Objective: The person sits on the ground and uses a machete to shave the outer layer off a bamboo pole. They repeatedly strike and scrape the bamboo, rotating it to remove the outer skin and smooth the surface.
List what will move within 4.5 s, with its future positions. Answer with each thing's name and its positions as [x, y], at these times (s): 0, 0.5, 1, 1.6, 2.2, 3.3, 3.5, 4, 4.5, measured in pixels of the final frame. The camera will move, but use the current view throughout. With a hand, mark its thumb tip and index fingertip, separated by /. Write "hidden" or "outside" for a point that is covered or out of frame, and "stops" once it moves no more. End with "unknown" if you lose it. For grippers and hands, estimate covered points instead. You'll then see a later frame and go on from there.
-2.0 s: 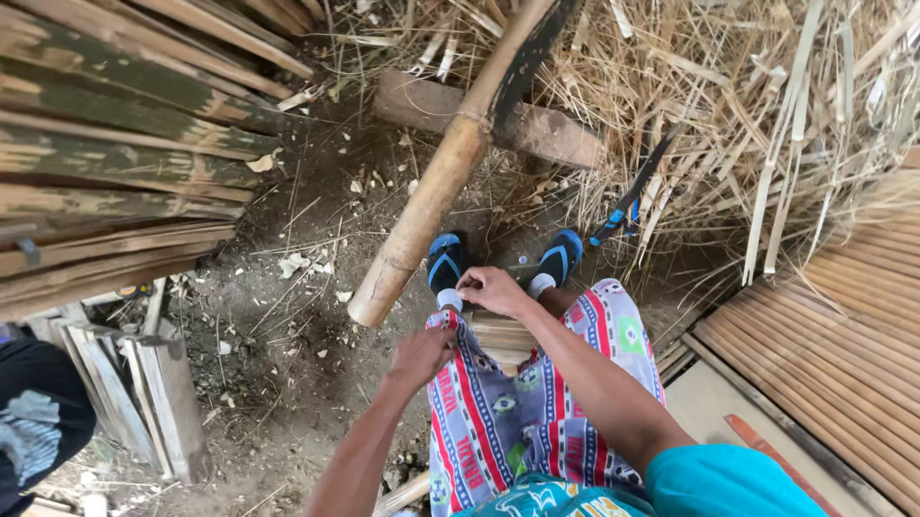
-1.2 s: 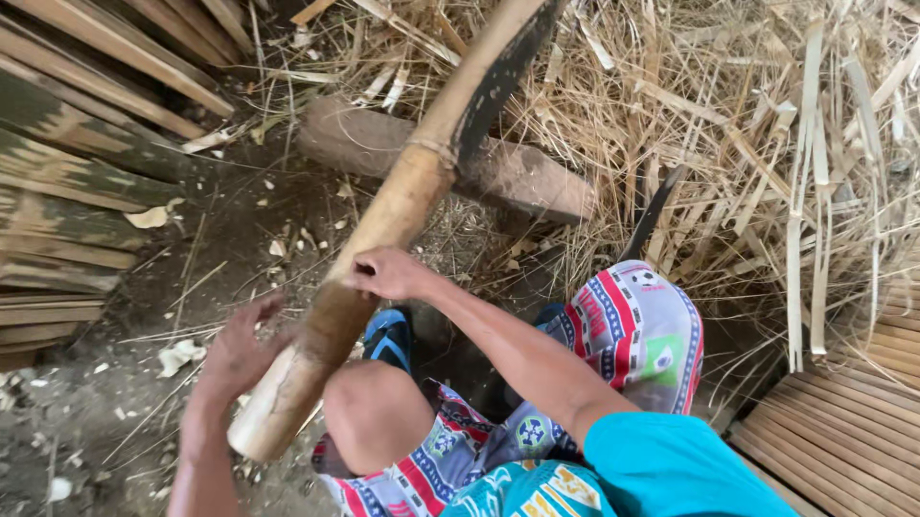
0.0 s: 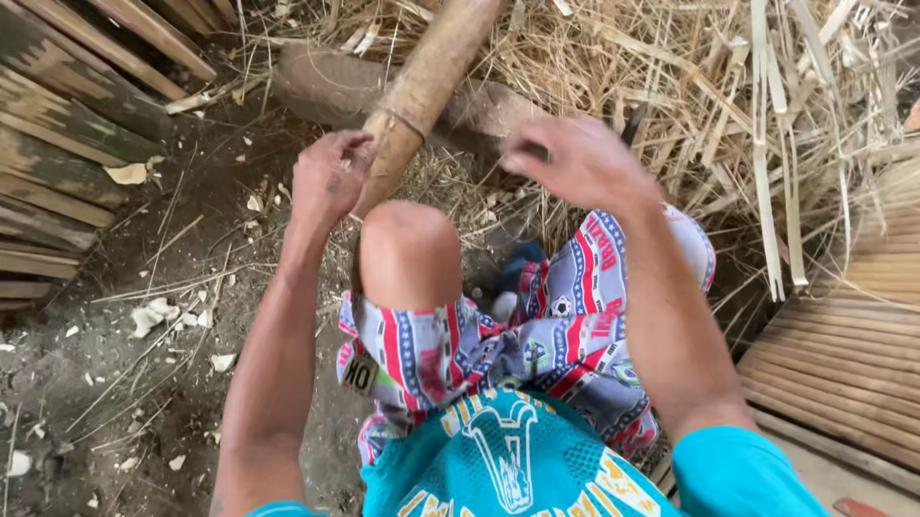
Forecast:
thick bamboo pole: [414, 103] [483, 93] stops
machete with blue handle: [582, 167] [582, 167] [582, 167] [582, 167] [617, 191] [713, 108] [700, 130] [621, 139] [500, 129]
left hand: [374, 149]/[348, 128] [565, 313]/[566, 287] [551, 373]/[552, 365] [569, 248]/[568, 231] [562, 225]/[559, 211] [759, 123]/[771, 87] [737, 152]/[778, 119] [488, 210]/[481, 191] [433, 206]/[430, 208]
right hand: [509, 164]/[510, 150] [603, 236]/[613, 228] [658, 243]/[651, 244] [593, 225]/[612, 221] [640, 257]/[666, 239] [823, 264]/[860, 235] [836, 171]/[746, 158] [568, 186]/[565, 184] [508, 209]/[510, 207]

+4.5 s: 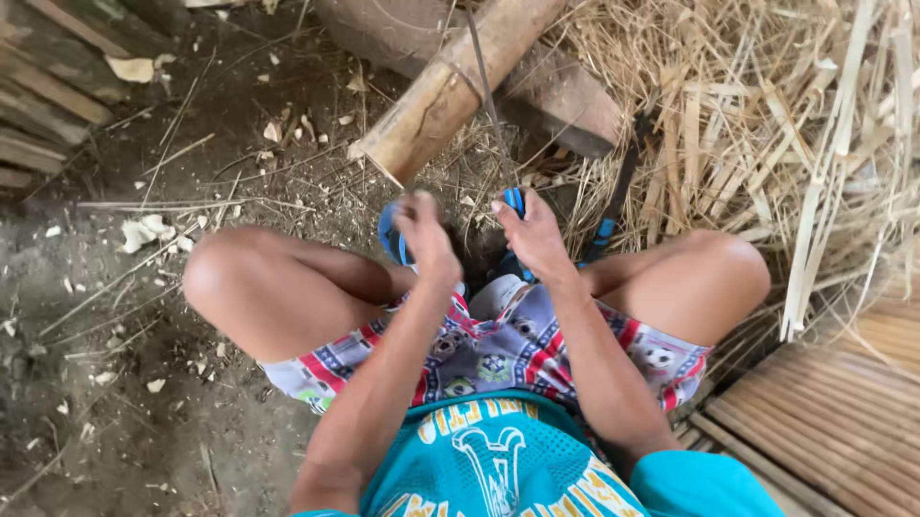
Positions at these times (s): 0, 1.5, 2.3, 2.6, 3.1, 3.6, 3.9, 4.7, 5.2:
thick bamboo pole: [457, 83] [459, 131] [481, 117] [495, 116] [475, 119] [459, 133] [454, 133] [459, 122] [484, 103]
machete with blue handle: [493, 126] [475, 126] [411, 201] [441, 176] [414, 198] [437, 173] [387, 222] [476, 106] [472, 131]
left hand: [424, 201]/[421, 203] [446, 239]/[446, 231] [443, 231]/[443, 229] [446, 235]/[440, 232] [448, 228]/[443, 232] [453, 231]/[445, 238] [452, 229]/[443, 237] [452, 230]/[445, 231] [457, 231]/[451, 233]
right hand: [495, 208]/[498, 206] [510, 193]/[527, 172] [481, 214]/[483, 198] [499, 211]/[499, 204] [490, 202]/[490, 187] [501, 172]/[505, 168] [485, 199]/[481, 179] [531, 136]/[535, 129] [542, 169]/[543, 155]

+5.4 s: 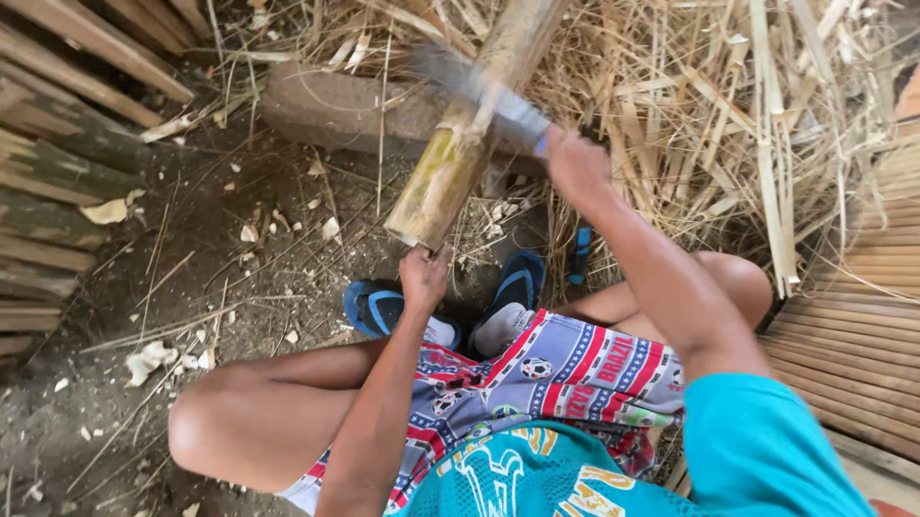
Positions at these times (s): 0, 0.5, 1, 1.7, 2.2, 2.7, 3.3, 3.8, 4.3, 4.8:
thick bamboo pole: [474, 118] [486, 109] [501, 140] [504, 148] [510, 147] [505, 162] [505, 159] [500, 161] [487, 158] [487, 166]
machete with blue handle: [503, 109] [422, 220] [477, 127] [516, 136] [512, 137] [461, 194] [455, 203] [481, 176] [429, 226] [511, 128]
left hand: [447, 249]/[436, 255] [445, 246]/[437, 246] [475, 265]/[469, 269] [457, 243]/[423, 217] [478, 268]/[425, 220] [478, 274]/[434, 258] [472, 265]/[437, 244] [475, 278]/[422, 228] [464, 267]/[428, 254] [463, 266]/[415, 228]
right hand: [555, 145]/[559, 138] [500, 207]/[500, 200] [524, 185]/[532, 171] [542, 200]/[553, 182] [535, 209]/[549, 196] [522, 236]/[528, 221] [526, 230]/[526, 220] [551, 198]/[549, 197] [511, 220]/[509, 213] [550, 170]/[549, 164]

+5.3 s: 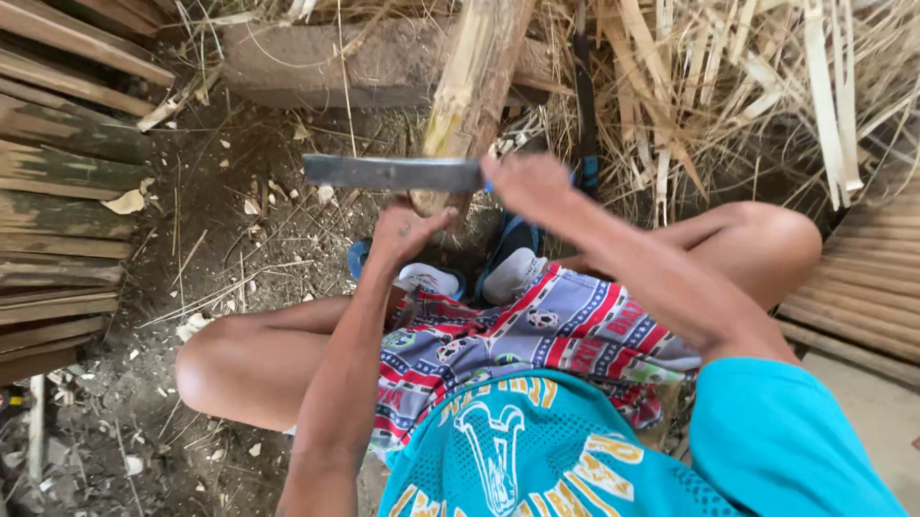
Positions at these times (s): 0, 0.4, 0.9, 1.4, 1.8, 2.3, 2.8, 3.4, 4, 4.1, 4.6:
machete with blue handle: [424, 174] [448, 111] [445, 124] [439, 159] [426, 144] [448, 115] [421, 173] [435, 146] [447, 111] [439, 116] [471, 86]
left hand: [454, 216]/[432, 202] [451, 215]/[418, 194] [456, 222]/[428, 211] [454, 219]/[433, 204] [444, 220]/[436, 212] [460, 226]/[408, 201] [455, 226]/[406, 202] [454, 223]/[406, 203] [445, 223]/[408, 199] [447, 221]/[407, 199] [456, 231]/[410, 188]
right hand: [503, 166]/[503, 155] [511, 153]/[514, 147] [526, 152]/[518, 142] [532, 147]/[524, 135] [505, 164]/[504, 151] [515, 162]/[517, 153] [517, 176]/[513, 170] [520, 151]/[520, 144] [512, 158]/[514, 150] [506, 164]/[510, 158] [539, 139]/[540, 129]

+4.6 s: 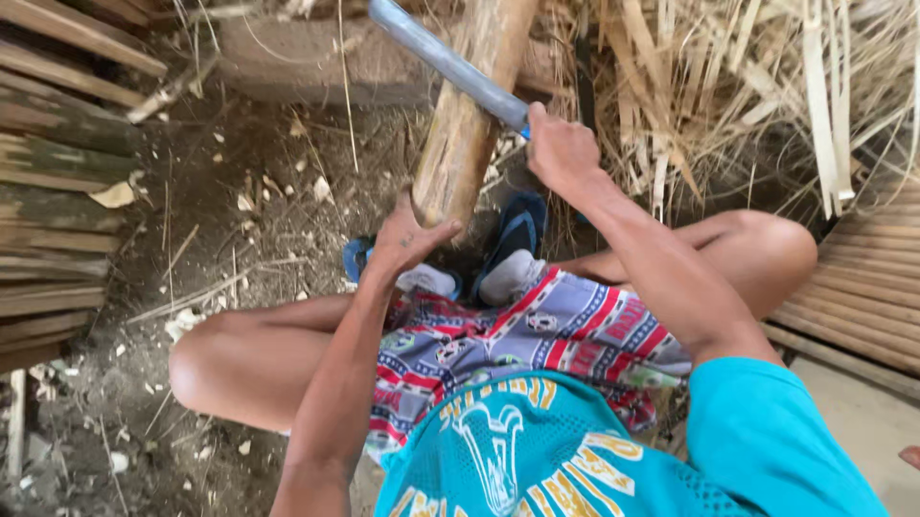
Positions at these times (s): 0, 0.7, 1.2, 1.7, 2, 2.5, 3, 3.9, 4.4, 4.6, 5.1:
thick bamboo pole: [471, 112] [474, 105] [475, 106] [475, 106] [468, 104] [468, 96] [467, 92] [472, 96] [471, 104] [476, 97] [468, 101]
machete with blue handle: [471, 82] [448, 123] [456, 108] [537, 49] [425, 173] [443, 102] [424, 168] [448, 112] [473, 73] [508, 41] [429, 182]
left hand: [456, 227]/[409, 184] [455, 224]/[420, 204] [455, 221]/[414, 192] [457, 220]/[406, 181] [463, 217]/[412, 192] [460, 211]/[404, 189] [456, 207]/[413, 181] [461, 222]/[417, 192] [459, 219]/[420, 199] [464, 220]/[419, 189] [457, 218]/[429, 201]
right hand: [539, 136]/[540, 125] [516, 165]/[516, 155] [526, 137]/[526, 130] [586, 107]/[587, 97] [504, 170]/[501, 161] [520, 143]/[516, 132] [510, 160]/[506, 153] [517, 162]/[522, 159] [553, 126]/[549, 110] [573, 105]/[575, 90] [517, 161]/[513, 153]

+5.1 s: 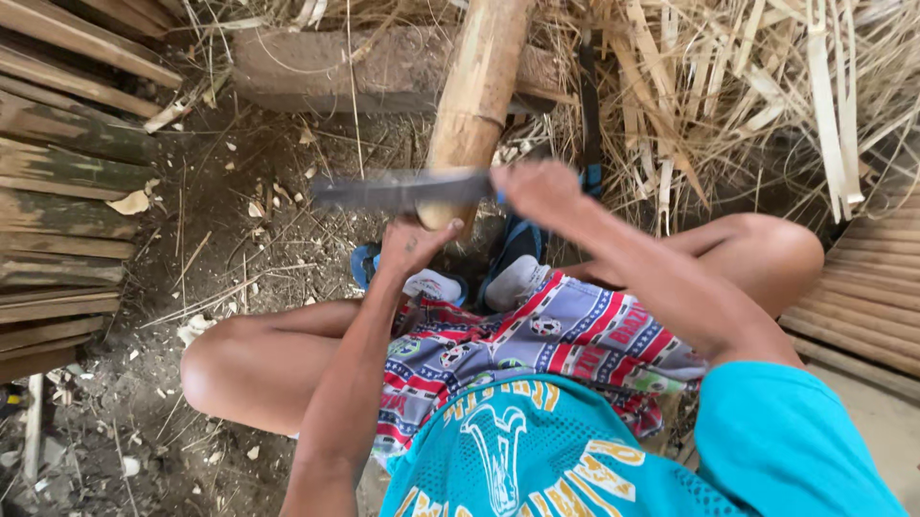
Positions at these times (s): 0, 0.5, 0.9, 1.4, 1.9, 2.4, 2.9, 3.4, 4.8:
machete with blue handle: [434, 190] [538, 53] [454, 115] [515, 66] [463, 123] [493, 86] [442, 202] [512, 68] [450, 107]
left hand: [462, 226]/[434, 209] [463, 228]/[429, 202] [449, 224]/[435, 211] [453, 223]/[455, 219] [478, 235]/[429, 219] [476, 235]/[434, 202] [469, 232]/[445, 210] [461, 228]/[427, 203] [440, 213]/[431, 196]
right hand: [520, 170]/[517, 162] [575, 105]/[575, 93] [522, 164]/[522, 154] [562, 126]/[569, 109] [536, 164]/[533, 145] [564, 152]/[562, 129] [516, 183]/[514, 175] [570, 119]/[569, 101] [519, 158]/[517, 149]

